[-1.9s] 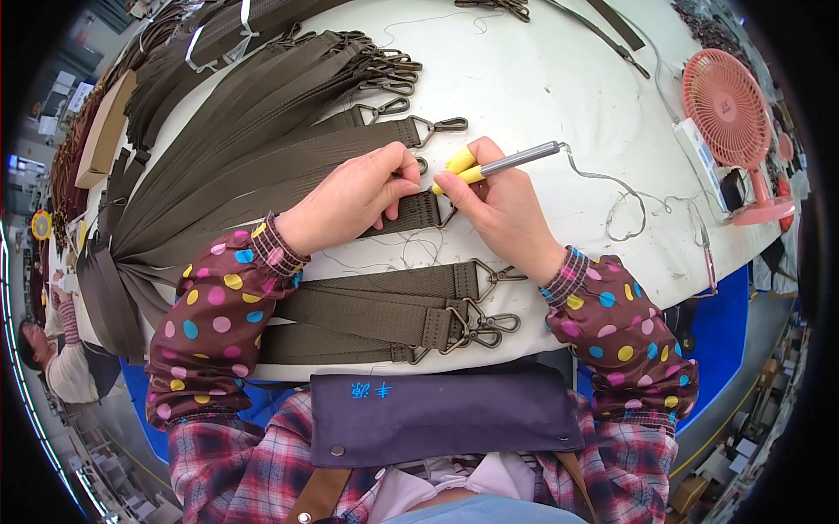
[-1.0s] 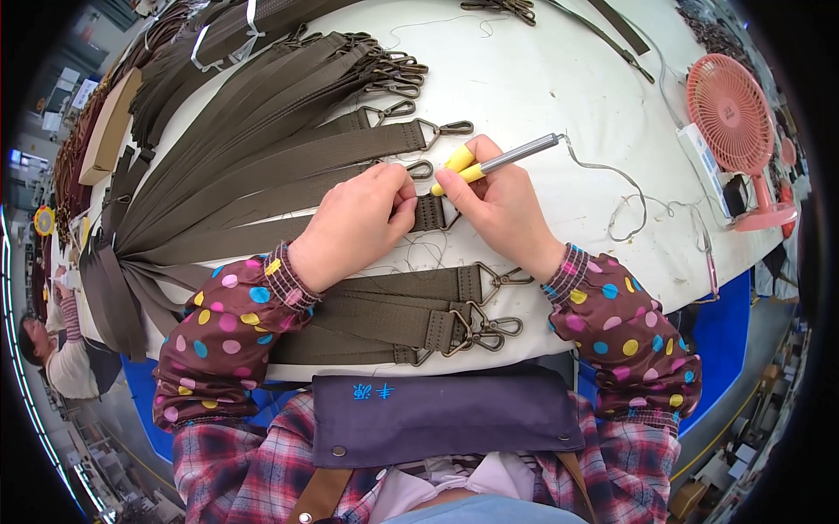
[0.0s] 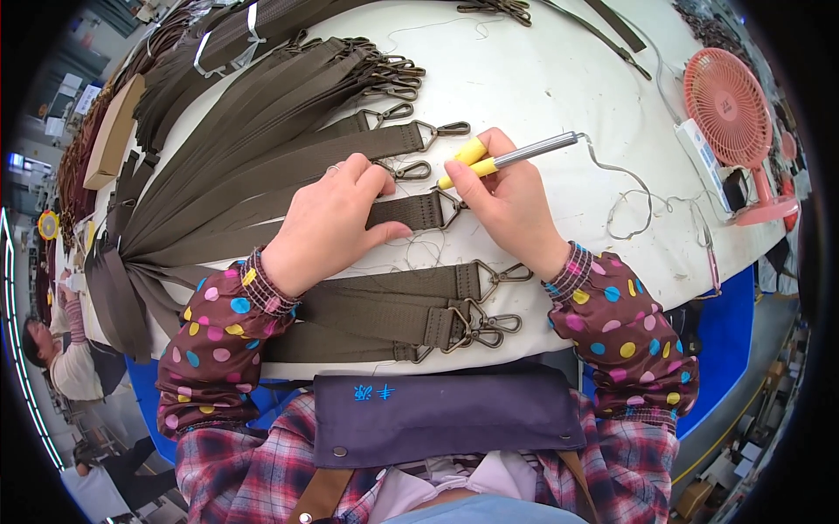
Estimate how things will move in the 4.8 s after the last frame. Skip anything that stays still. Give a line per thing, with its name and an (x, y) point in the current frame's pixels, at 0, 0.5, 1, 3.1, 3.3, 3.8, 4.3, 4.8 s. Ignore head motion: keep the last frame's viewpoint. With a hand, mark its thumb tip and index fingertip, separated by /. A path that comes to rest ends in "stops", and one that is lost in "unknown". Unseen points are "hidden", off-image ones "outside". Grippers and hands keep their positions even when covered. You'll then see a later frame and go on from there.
yellow and silver thread burner pen: (509, 159) (508, 173) (494, 173) (493, 173) (498, 172) (491, 166) (492, 164) (519, 161)
olive webbing strap with snap hook: (401, 214) (409, 212) (417, 208) (404, 223) (409, 218) (406, 216) (410, 214) (418, 223)
left hand: (393, 212)/(380, 194) (409, 233)/(403, 201) (410, 219)/(394, 211) (418, 209)/(415, 195) (419, 199)/(413, 195) unknown
right hand: (445, 170)/(468, 169) (446, 186)/(463, 181) (436, 193)/(454, 187) (442, 192)/(457, 188) (442, 187)/(464, 187) (437, 177)/(462, 175) (439, 176)/(462, 172) (465, 162)/(483, 167)

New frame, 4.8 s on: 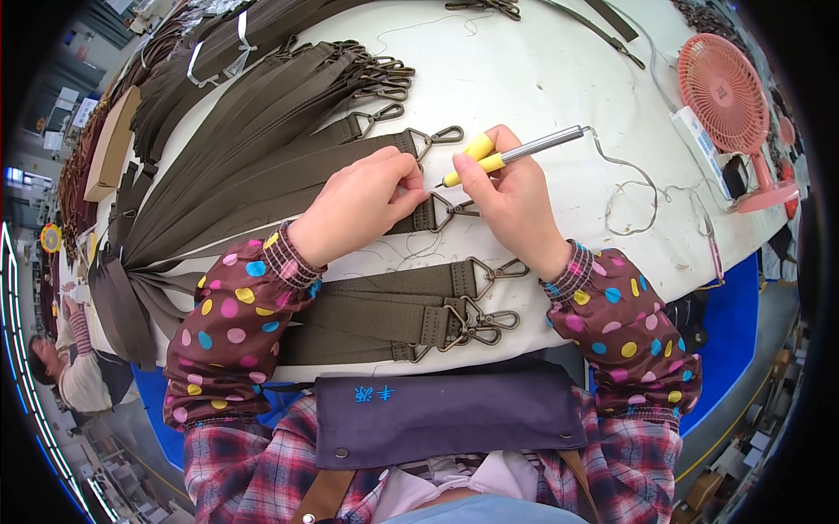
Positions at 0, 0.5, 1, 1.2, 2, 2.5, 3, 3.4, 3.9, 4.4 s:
yellow and silver thread burner pen: (511, 156) (495, 163) (489, 163) (492, 167) (509, 185) (497, 167) (476, 192) (478, 199) stops
olive webbing strap with snap hook: (408, 221) (403, 221) (403, 220) (403, 220) (401, 244) (394, 322) stops
olive webbing strap with snap hook: (367, 147) (367, 147) (367, 147) (367, 147) (367, 147) (370, 156) (374, 230) (364, 222) stops
olive webbing strap with snap hook: (286, 206) (286, 206) (286, 206) (286, 206) (286, 206) (286, 206) (286, 206) (340, 182) (349, 143) (348, 146)
olive webbing strap with snap hook: (330, 134) (330, 134) (330, 134) (330, 134) (330, 134) (330, 134) (330, 134) (330, 134) (335, 128) (360, 128)
left hand: (420, 195)/(407, 187) (414, 187)/(395, 181) (414, 187)/(396, 182) (411, 190)/(397, 183) (426, 269)/(404, 223) (372, 167)/(353, 141) (363, 230)/(347, 219) (341, 207)/(340, 173) (366, 163)/(341, 152) (358, 167)/(335, 125)
right hand: (456, 159)/(475, 163) (438, 177)/(459, 173) (434, 178)/(459, 174) unknown

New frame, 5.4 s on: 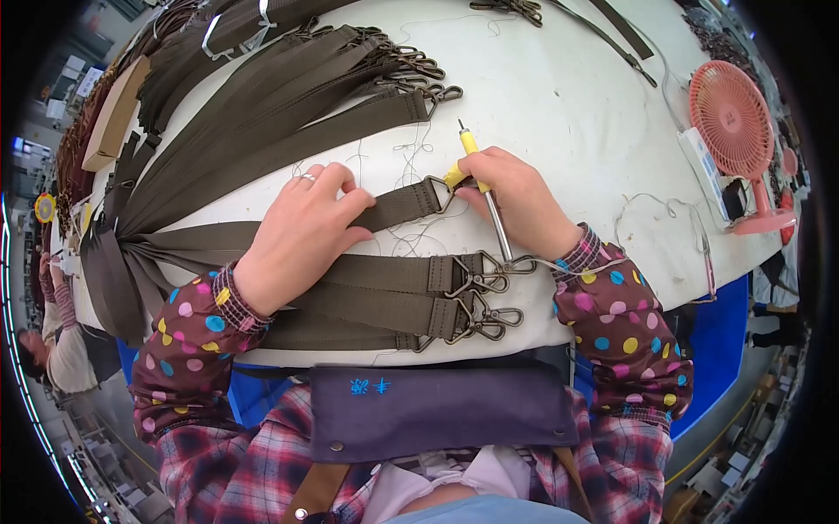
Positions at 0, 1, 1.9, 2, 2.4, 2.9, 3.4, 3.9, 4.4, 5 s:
yellow and silver thread burner pen: (488, 194) (504, 165) (495, 169) (495, 169) (499, 163) (499, 161) (497, 166) (494, 170) (499, 165) (498, 159)
olive webbing strap with snap hook: (395, 207) (419, 217) (421, 216) (422, 216) (401, 213) (391, 221) (393, 220) (395, 218) (396, 212) (401, 208)
left hand: (368, 233)/(372, 199) (411, 205)/(404, 202) (407, 192)/(399, 196) (408, 192)/(399, 196) (382, 184)/(375, 179) (408, 212)/(419, 194) (423, 214)/(425, 197) (432, 209)/(424, 193) (427, 191)/(419, 182) (424, 180)/(416, 175)
right hand: (465, 194)/(461, 176) (440, 185)/(464, 188) (436, 190)/(465, 187) (436, 189)/(465, 186) (437, 185)/(463, 183) (442, 181)/(463, 183) (437, 188)/(462, 187) (435, 191)/(463, 187) (438, 182)/(465, 180) unknown

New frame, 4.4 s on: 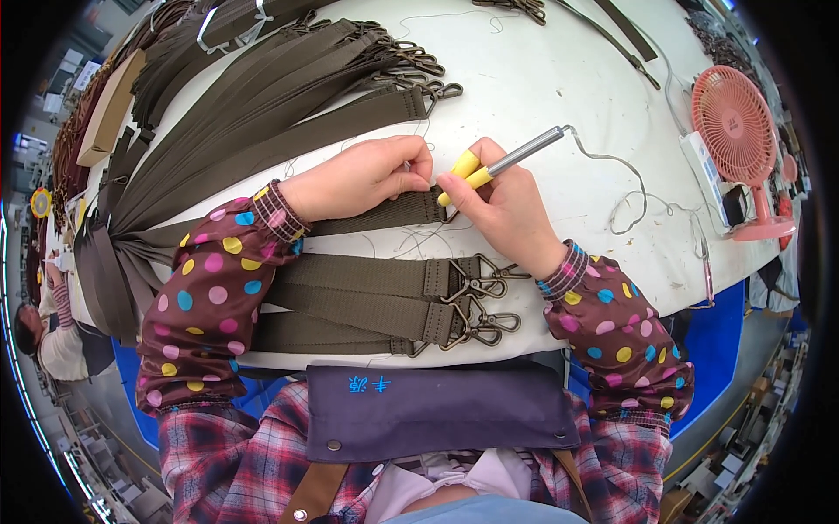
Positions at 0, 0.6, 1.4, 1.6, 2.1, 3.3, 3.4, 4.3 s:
olive webbing strap with snap hook: (396, 211) (400, 207) (398, 207) (400, 208) (401, 209) (413, 211) (418, 209) (423, 200)
left hand: (428, 190)/(420, 181) (425, 179)/(416, 173) (413, 185)/(402, 174) (415, 180)/(402, 175) (417, 180)/(404, 174) (410, 205)/(396, 199) (412, 199)/(397, 197) (413, 195)/(397, 194)

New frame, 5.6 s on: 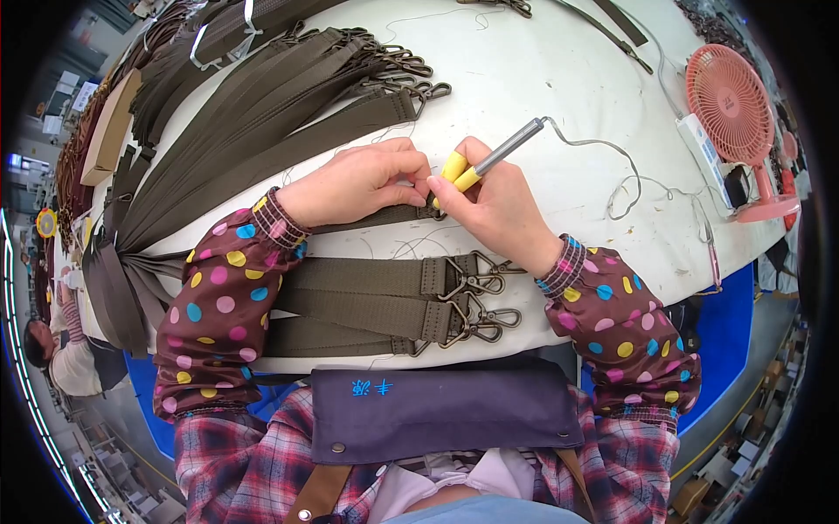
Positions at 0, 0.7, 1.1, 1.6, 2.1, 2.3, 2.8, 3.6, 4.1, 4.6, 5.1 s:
yellow and silver thread burner pen: (490, 161) (496, 151) (495, 150) (504, 146) (490, 151) (486, 151) (494, 149) (492, 146) (491, 147) (506, 147) (481, 193)
left hand: (416, 201)/(415, 186) (412, 180)/(403, 176) (406, 177)/(398, 172) (417, 191)/(409, 180) (410, 175)/(403, 176) (410, 175)/(403, 176) (412, 183)/(404, 177) (418, 179)/(408, 178) (417, 180)/(407, 179) (393, 157)/(379, 146) (404, 180)/(398, 181)
right hand: (431, 184)/(459, 179) (433, 165)/(461, 164) (429, 165)/(457, 164) (441, 156)/(463, 159) (430, 165)/(457, 164) (427, 166)/(455, 165) (430, 163)/(458, 161) (432, 162)/(459, 161) (432, 161)/(459, 163) (443, 155)/(465, 155) (443, 194)/(449, 168)

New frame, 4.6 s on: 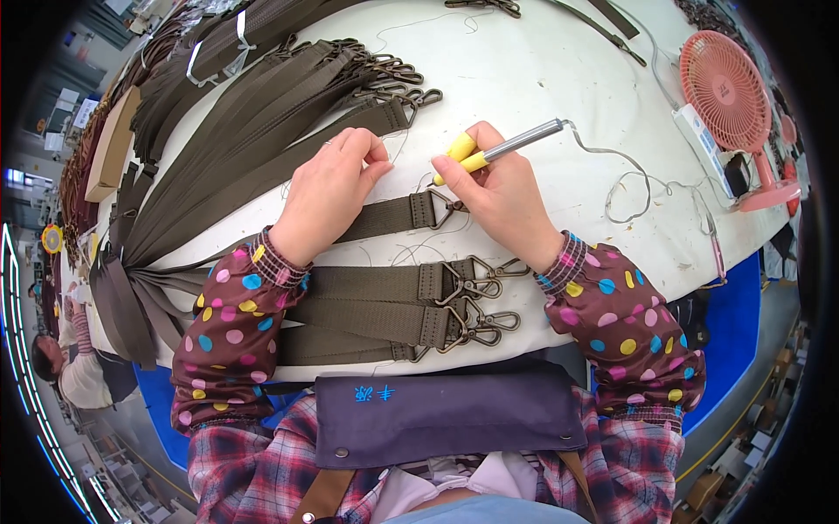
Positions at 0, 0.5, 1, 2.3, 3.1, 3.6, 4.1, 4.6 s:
yellow and silver thread burner pen: (499, 151) (476, 198) (480, 186) (492, 196) (489, 156) (480, 160) stops
olive webbing strap with snap hook: (389, 215) (395, 211) (392, 197) (385, 311) stops
olive webbing strap with snap hook: (364, 122) (364, 122) (364, 122) (385, 204) (409, 200) stops
left hand: (388, 167)/(374, 156) (401, 189)/(394, 190) (407, 209)/(407, 190) (391, 220)/(394, 180) (405, 216)/(396, 205) (397, 209)/(388, 200) (395, 209)/(391, 200) (398, 214)/(387, 207)
right hand: (436, 162)/(459, 162) (439, 201)/(443, 175) (440, 190)/(443, 160) (450, 178)/(443, 156) (431, 175)/(444, 181) (424, 185)/(450, 181) stops

